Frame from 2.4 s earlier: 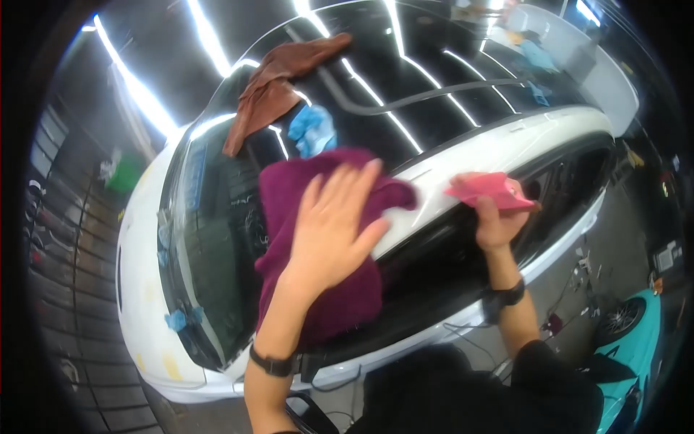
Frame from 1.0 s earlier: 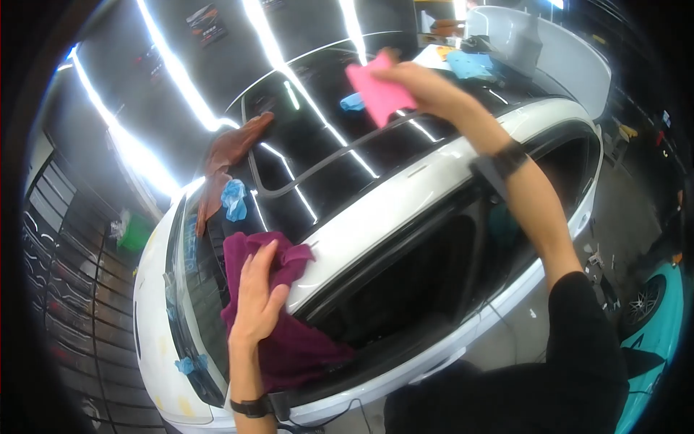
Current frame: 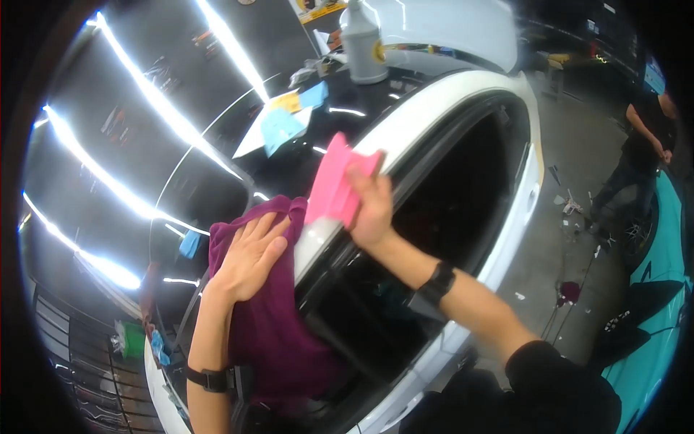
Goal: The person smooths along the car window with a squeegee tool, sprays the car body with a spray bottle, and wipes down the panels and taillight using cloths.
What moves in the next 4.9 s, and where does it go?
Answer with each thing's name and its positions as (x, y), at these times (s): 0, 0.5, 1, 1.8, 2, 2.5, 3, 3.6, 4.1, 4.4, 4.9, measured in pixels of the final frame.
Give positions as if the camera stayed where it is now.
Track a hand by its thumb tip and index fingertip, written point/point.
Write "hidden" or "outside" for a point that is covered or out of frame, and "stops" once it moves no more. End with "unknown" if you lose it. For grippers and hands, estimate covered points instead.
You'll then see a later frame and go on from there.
purple microfiber cloth: (271, 304) (365, 177) (437, 105) (434, 118) (422, 129) (313, 263) (365, 199) (224, 395) (220, 421) outside outside
pink squeegee: (342, 182) (458, 187) (508, 88) (401, 42) (368, 60) (423, 68) (428, 57) (433, 83) (402, 172) (227, 329) (229, 351)
left hand: (281, 240)/(282, 217) (406, 120)/(392, 98) (460, 78)/(445, 70) (409, 79)/(386, 73) (394, 85)/(367, 82) (266, 211)/(231, 214) (323, 173)/(308, 146) (193, 383)/(173, 359) (196, 423)/(183, 407) outside outside
right hand: (356, 164)/(339, 163) (470, 173)/(449, 170) (516, 83)/(505, 81) (398, 28)/(391, 43) (364, 44)/(357, 59) (421, 54)/(414, 69) (428, 46)/(421, 48) (427, 79)/(426, 82) (382, 179)/(387, 154) (225, 338)/(223, 315) (230, 360)/(225, 344)

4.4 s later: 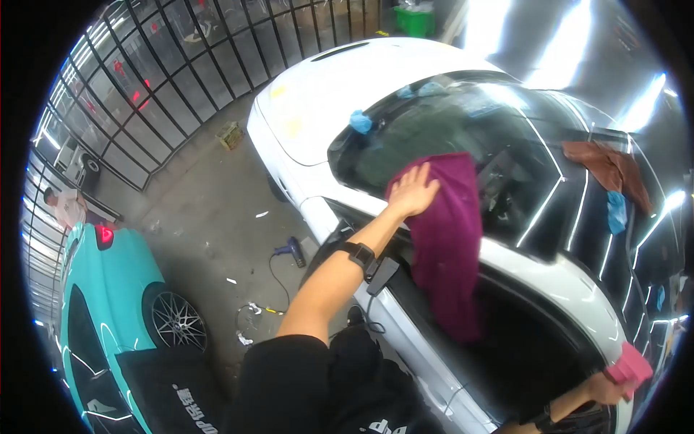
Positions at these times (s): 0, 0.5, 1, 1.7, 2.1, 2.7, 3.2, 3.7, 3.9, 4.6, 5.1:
purple microfiber cloth: (447, 233) (362, 198) (425, 207) (364, 206) (452, 226) (516, 246) (540, 256) (541, 262) (565, 262) (582, 375) (603, 404)
pink squeegee: (630, 370) (618, 356) (623, 349) (627, 344) (624, 346) (621, 334) (615, 341) (613, 362) (611, 357) (570, 414) outside
left hand: (438, 182)/(424, 162) (358, 155)/(344, 154) (417, 211)/(419, 181) (360, 209)/(370, 198) (435, 244)/(473, 228) (512, 280)/(545, 255) (534, 290)/(562, 263) (530, 299)/(566, 276) (555, 306)/(592, 280) (594, 370)/(612, 366) (607, 412)/(618, 409)
right hand: (629, 374)/(636, 370) (617, 362)/(624, 359) (628, 353)/(629, 350) (633, 344)/(634, 346) (634, 345)/(630, 343) (632, 338)/(630, 332) (623, 347)/(625, 340) (620, 373)/(619, 357) (619, 375)/(616, 356) (575, 421)/(577, 411) outside

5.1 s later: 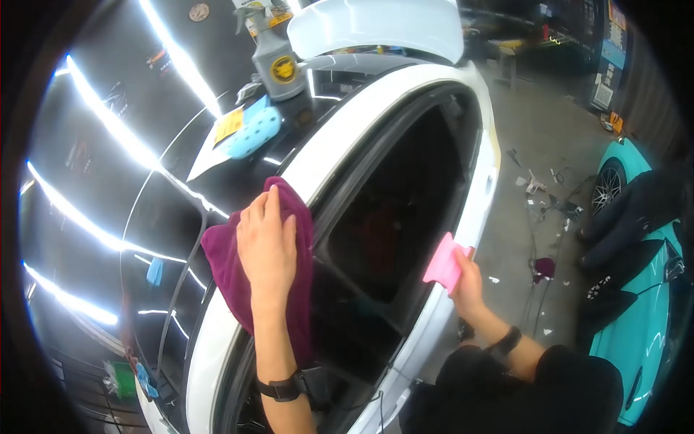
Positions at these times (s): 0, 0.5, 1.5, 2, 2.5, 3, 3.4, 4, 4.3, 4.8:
purple microfiber cloth: (266, 266) (364, 172) (451, 100) (469, 92) (505, 84) (501, 93) (509, 99) (512, 97) (502, 104) (491, 106)
pink squeegee: (447, 263) (478, 197) (494, 103) (505, 94) (515, 82) (516, 74) (506, 73) (508, 75) (496, 78) (485, 72)
white rear car door: (423, 239) (423, 239) (423, 239) (423, 239) (423, 239) (423, 239) (432, 241) (468, 232) (532, 256) (577, 307)
left hand: (288, 217)/(272, 188) (378, 109)/(366, 86) (459, 81)/(453, 65) (467, 75)/(459, 65) (517, 75)/(514, 74) (485, 114)/(481, 110) (459, 89)/(452, 85) (508, 99)/(508, 103) (585, 141)/(587, 145) (641, 217)/(657, 215)
right hand: (461, 248)/(445, 253) (485, 182)/(475, 195) (496, 95)/(492, 103) (507, 88)/(503, 95) (513, 81)/(507, 81) (511, 68)/(512, 73) (503, 65)/(497, 67) (506, 66)/(501, 68) (495, 69)/(487, 73) (484, 65)/(475, 72)

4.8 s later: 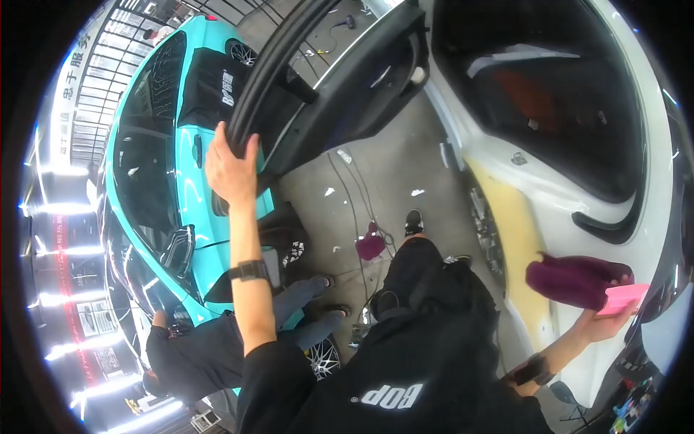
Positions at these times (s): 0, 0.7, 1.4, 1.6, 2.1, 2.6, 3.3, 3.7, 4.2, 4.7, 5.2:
purple microfiber cloth: (575, 280) (569, 317) (564, 332) (544, 361) (542, 349) (559, 338) hidden hidden hidden hidden hidden
pink squeegee: (623, 299) (618, 330) (599, 382) (586, 391) (579, 396) (584, 408) (529, 389) (483, 347) hidden hidden hidden
white rear car door: (325, 92) (311, 69) (387, 27) (387, 27) (387, 27) (387, 27) (387, 27) (387, 27) (387, 27) (350, 13) outside
left hand: (254, 132)/(220, 119) (186, 119)/(168, 113) (660, 193)/(661, 161) (669, 195)/(669, 160) (656, 252)/(667, 243) (566, 378)/(593, 372) unknown
right hand: (634, 302)/(633, 281) (633, 334)/(635, 316) (606, 395)/(610, 385) (591, 405)/(595, 396) (583, 410)/(588, 400) (591, 419)/(601, 392) (535, 393)/(533, 382) (473, 343)/(477, 337) (486, 308)/(478, 308) (462, 222)/(468, 230) (479, 172)/(483, 186)

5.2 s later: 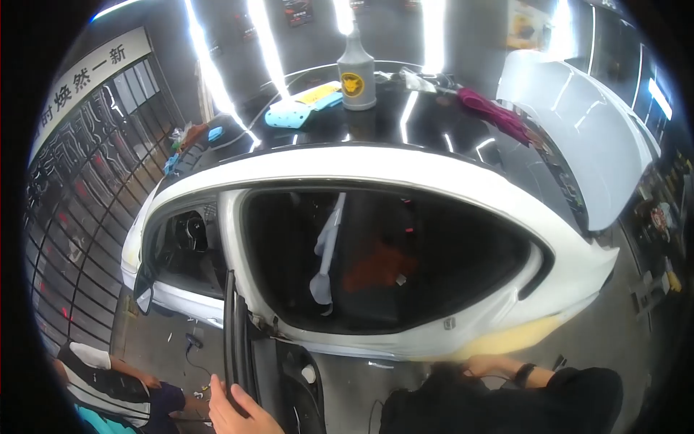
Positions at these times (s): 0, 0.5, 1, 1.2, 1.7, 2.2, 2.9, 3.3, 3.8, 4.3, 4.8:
white rear car door: (266, 380) (264, 377) (260, 363) (258, 359) (257, 365) (268, 368) (305, 375) (333, 379) (351, 383) stops
gray spray bottle with yellow logo: (357, 76) (357, 76) (357, 76) (357, 76) (368, 77) (518, 319) (563, 366) (561, 392) (533, 423) (495, 421) (501, 414)
left hand: (232, 385)/(215, 379) (230, 385)/(215, 379) (227, 384)/(213, 379) (229, 386)/(215, 380) (235, 385)/(217, 379) (246, 377)/(231, 372) (299, 365)/(275, 358) (345, 343)/(331, 330) (435, 309)/(433, 302) (439, 326)/(435, 321) (402, 348)/(399, 342)
right hand: (462, 374)/(468, 371) (462, 373)/(473, 370) (455, 336)/(451, 337) (399, 97)/(397, 99) (359, 11)/(362, 15) (541, 252)/(519, 256) (597, 325)/(588, 313) (580, 356)/(574, 358) (537, 402)/(538, 399) (492, 395)/(494, 393) (499, 384)/(499, 385)

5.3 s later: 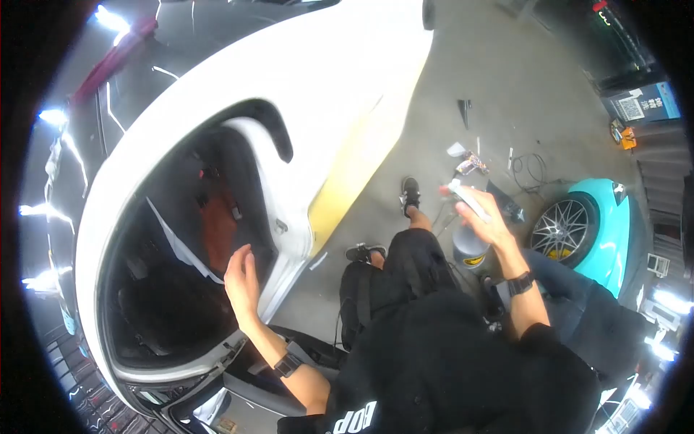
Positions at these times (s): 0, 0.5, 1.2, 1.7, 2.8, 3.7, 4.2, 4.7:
gray spray bottle with yellow logo: (470, 237) (484, 142) (513, 120) (503, 169) (374, 172) (66, 330) hidden hidden
left hand: (248, 253)/(247, 245) (223, 63)/(217, 43) (329, 40)/(337, 17) (332, 88)/(351, 63) (88, 301)/(72, 296) (70, 327)/(64, 325) (72, 327)/(70, 326) (72, 326)/(72, 322)
right hand: (457, 202)/(451, 197) (487, 90)/(480, 88) (525, 66)/(520, 72) (509, 116)/(508, 118) (301, 96)/(291, 95) unknown

